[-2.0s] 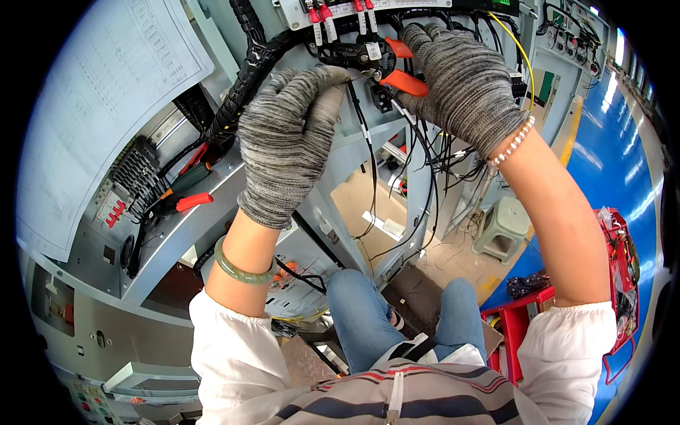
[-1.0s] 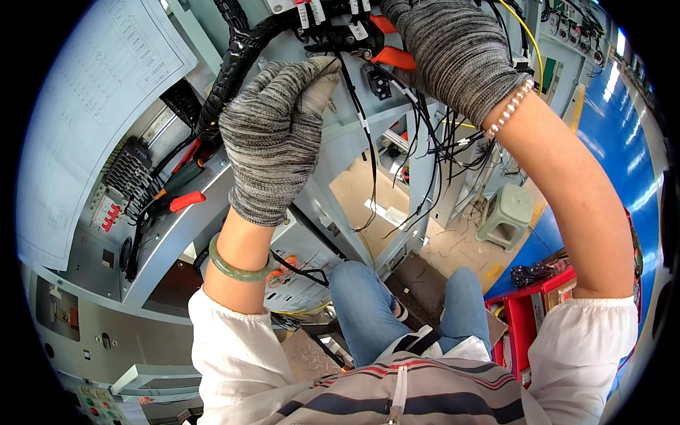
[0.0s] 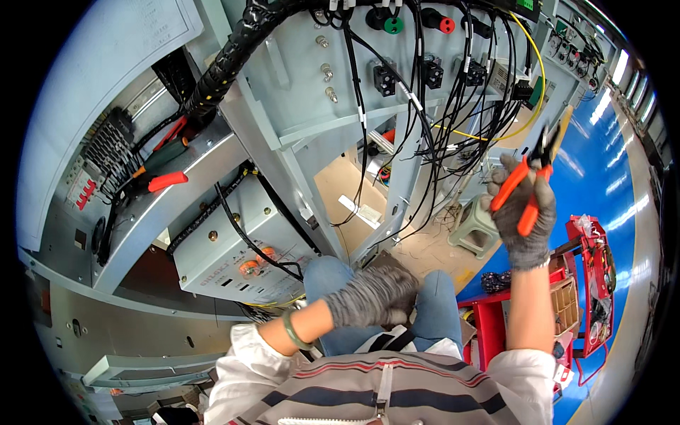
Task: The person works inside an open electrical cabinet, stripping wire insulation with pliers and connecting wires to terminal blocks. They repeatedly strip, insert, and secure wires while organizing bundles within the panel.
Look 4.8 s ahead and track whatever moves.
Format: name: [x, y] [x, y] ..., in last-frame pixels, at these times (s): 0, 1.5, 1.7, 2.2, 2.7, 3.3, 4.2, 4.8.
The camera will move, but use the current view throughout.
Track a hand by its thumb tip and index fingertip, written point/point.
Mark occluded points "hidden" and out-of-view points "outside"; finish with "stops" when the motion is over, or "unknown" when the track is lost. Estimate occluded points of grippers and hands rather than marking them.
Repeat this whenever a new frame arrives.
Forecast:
orange-handled wire stripper: [534, 170] [415, 126] [412, 120] [410, 110] [414, 113] [422, 112] [419, 115] [396, 223]
long black wire: [362, 170] [365, 160] [362, 163] [358, 160] [361, 159] [356, 141] [363, 175] [367, 196]
black wire: [360, 186] [366, 185] [364, 198] [347, 212] [356, 208] hidden hidden [369, 218]
left hand: [412, 304]/[422, 280] [366, 157]/[361, 148] [366, 157]/[363, 150] [366, 157]/[362, 149] [371, 159]/[365, 153] [367, 150]/[362, 141] [372, 112]/[365, 115] [368, 120]/[358, 123]
right hand: [539, 179]/[507, 159] [373, 150]/[383, 118] [369, 143]/[378, 121] [363, 122]/[372, 110] [368, 128]/[375, 113] [377, 114]/[385, 108] [381, 130]/[377, 118] [371, 236]/[366, 236]

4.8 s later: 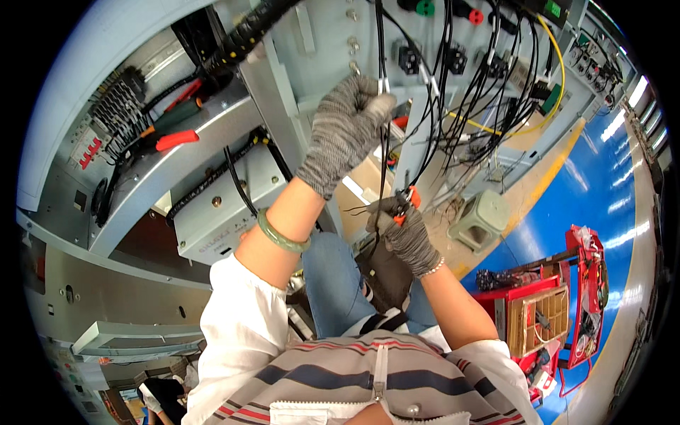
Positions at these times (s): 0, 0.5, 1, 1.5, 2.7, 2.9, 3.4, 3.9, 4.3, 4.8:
orange-handled wire stripper: [405, 204] [397, 254] [455, 256] [433, 112] [427, 101] [429, 95] [424, 93] [424, 90] [429, 90] [491, 152]
long black wire: [382, 170] [385, 170] [371, 153] [372, 146] [385, 153] [367, 140] [291, 24] [284, 50] [256, 35] [236, 38]
black wire: [382, 191] [391, 190] [364, 181] [366, 167] [384, 191] [371, 153] [377, 143] stops
left hand: [391, 98]/[380, 100] [390, 95]/[383, 97] [382, 107]/[378, 100] [375, 127]/[365, 124] [377, 146]/[383, 128] [376, 125]/[378, 113] [360, 76]/[363, 93] [358, 86]/[363, 94] [359, 79]/[364, 89] [362, 82]/[361, 90]
right hand: [379, 214]/[373, 214] [387, 264]/[391, 260] [422, 247]/[420, 238] [387, 108]/[396, 93] [379, 100]/[386, 81] [384, 97]/[386, 82] [382, 100]/[384, 84] [378, 95]/[381, 86] [391, 101]/[392, 90] [442, 136]/[453, 109]

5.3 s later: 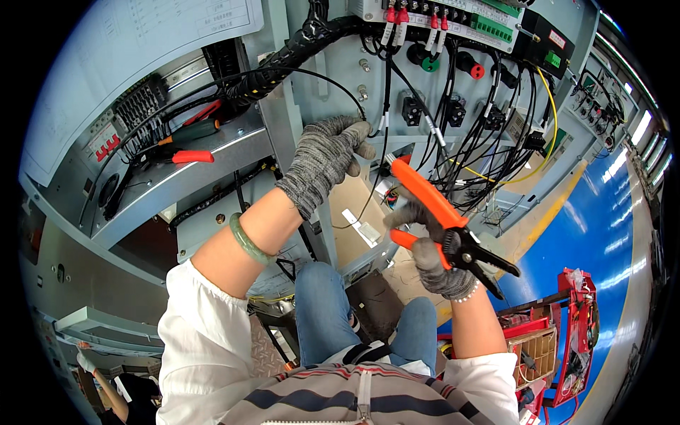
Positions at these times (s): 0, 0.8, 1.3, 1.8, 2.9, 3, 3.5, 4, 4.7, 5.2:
orange-handled wire stripper: [455, 240] [423, 164] [407, 152] [409, 152] [407, 170] [418, 173] [427, 161] [415, 139] stops
long black wire: [250, 72] [297, 81] [322, 139] [299, 202] [280, 141] [284, 145] [284, 98] [290, 101] [337, 79] [363, 86]
black wire: [374, 189] [374, 189] [374, 189] [374, 189] [374, 189] [374, 189] [367, 202] [362, 207] [372, 220] [387, 225]
left hand: [365, 127]/[365, 131] [371, 136]/[375, 149] [379, 147]/[386, 148] [384, 152]/[387, 149] [278, 133]/[299, 131] [314, 153]/[326, 145] [367, 125]/[384, 153] [382, 141]/[389, 152] [393, 169]/[386, 160] [398, 166]/[391, 160]
right hand: [408, 241]/[397, 203] [427, 187]/[433, 154] [414, 172]/[424, 141] [415, 173]/[426, 136] [412, 187]/[418, 163] [408, 184]/[414, 166] [405, 167]/[407, 148] [392, 158]/[391, 138] [397, 154]/[392, 139] [395, 163]/[392, 146]

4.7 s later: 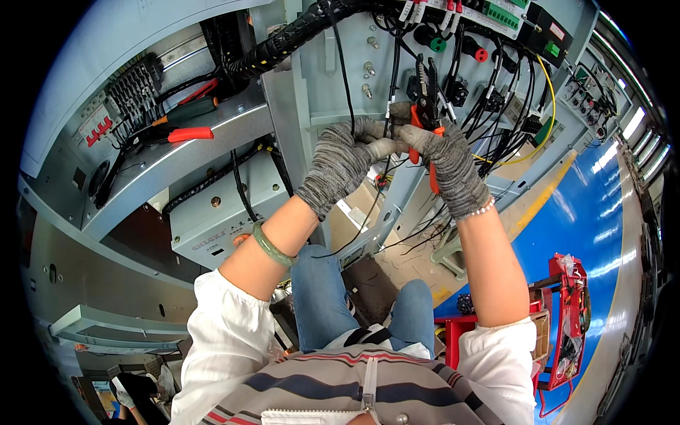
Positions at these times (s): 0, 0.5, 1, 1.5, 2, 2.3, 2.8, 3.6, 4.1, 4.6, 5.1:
orange-handled wire stripper: [426, 119] [425, 117] [443, 183] [438, 168] [421, 162] [417, 161] [416, 160] [408, 159] [407, 161] [422, 251] [375, 295]
long black wire: [342, 58] [368, 66] [373, 78] [411, 127] [423, 116] [432, 113] [432, 111] [379, 113] [398, 140] [315, 142] [335, 163]
black wire: [377, 197] [393, 202] [379, 209] [366, 204] [369, 211] [372, 217] [371, 219] [378, 186] [362, 188] [336, 241] [354, 256]
left hand: [398, 147]/[388, 139] [402, 144]/[393, 139] [397, 145]/[386, 150] [392, 145]/[383, 145] [396, 144]/[386, 148] [398, 143]/[390, 149] [399, 144]/[389, 149] [366, 192]/[364, 177] [367, 199]/[370, 193] [331, 214]/[344, 220] [350, 233]/[359, 240]
right hand: [403, 131]/[396, 117] [402, 140]/[397, 124] [441, 200]/[438, 180] [442, 188]/[442, 168] [431, 188]/[426, 165] [428, 184]/[425, 165] [428, 185]/[424, 165] [422, 178]/[414, 157] [424, 179]/[424, 168] [418, 261]/[407, 261] [362, 305]/[366, 297]

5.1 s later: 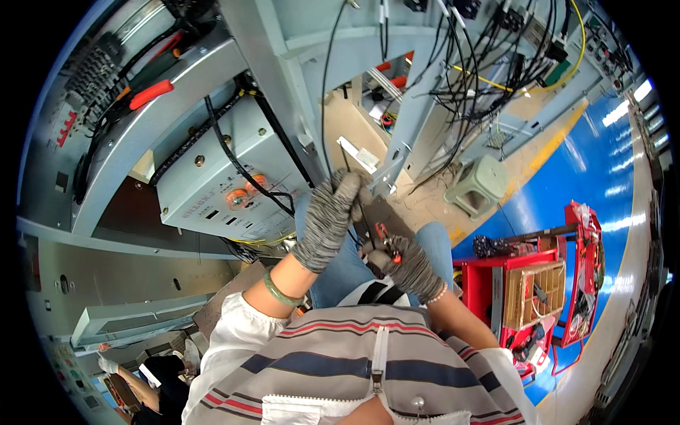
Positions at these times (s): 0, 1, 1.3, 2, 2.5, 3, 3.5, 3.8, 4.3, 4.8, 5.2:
orange-handled wire stripper: [387, 244] [372, 192] [374, 187] [414, 176] [377, 210] [402, 193] [400, 205] [403, 199] [381, 227] [393, 224] [398, 222]
long black wire: [324, 96] [337, 235] [344, 215] [340, 238] [347, 228] [348, 244] [342, 257] [343, 258] [259, 347] [268, 369] [283, 369]
black wire: [358, 202] [342, 242] [343, 219] [339, 244] [342, 232] [345, 245] [338, 255] [339, 255] [242, 321] [251, 352] [263, 337]
left hand: [351, 174]/[363, 182] [347, 276]/[347, 297] [338, 229]/[347, 240] [288, 290]/[295, 289] [340, 241]/[344, 244] [330, 267]/[339, 267] [323, 282]/[329, 282] [322, 281]/[329, 283] [258, 343]/[260, 342] [256, 352]/[258, 353] [257, 354]/[252, 355]
right hand: [373, 256]/[377, 247] [350, 211]/[345, 209] [350, 202]/[350, 211] [388, 182]/[388, 186] [353, 219]/[353, 222] [381, 200]/[382, 203] [370, 221]/[372, 220] [376, 212]/[376, 217] [370, 246]/[368, 242] [384, 234]/[380, 241] [389, 233]/[385, 237]

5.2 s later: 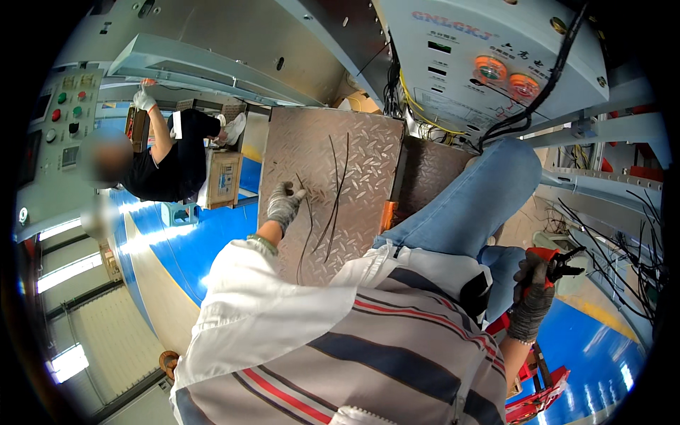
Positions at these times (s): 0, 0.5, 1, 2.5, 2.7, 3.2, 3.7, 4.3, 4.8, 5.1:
orange-handled wire stripper: [554, 266] [536, 249] [537, 250] hidden hidden hidden hidden hidden hidden hidden
long black wire: [310, 225] [296, 204] [324, 189] hidden hidden hidden hidden hidden hidden hidden
left hand: [302, 191]/[296, 187] [270, 125]/[274, 128] [335, 137]/[332, 133] unknown
right hand: [543, 266]/[530, 255] [527, 248]/[513, 244] [525, 250]/[508, 247] unknown

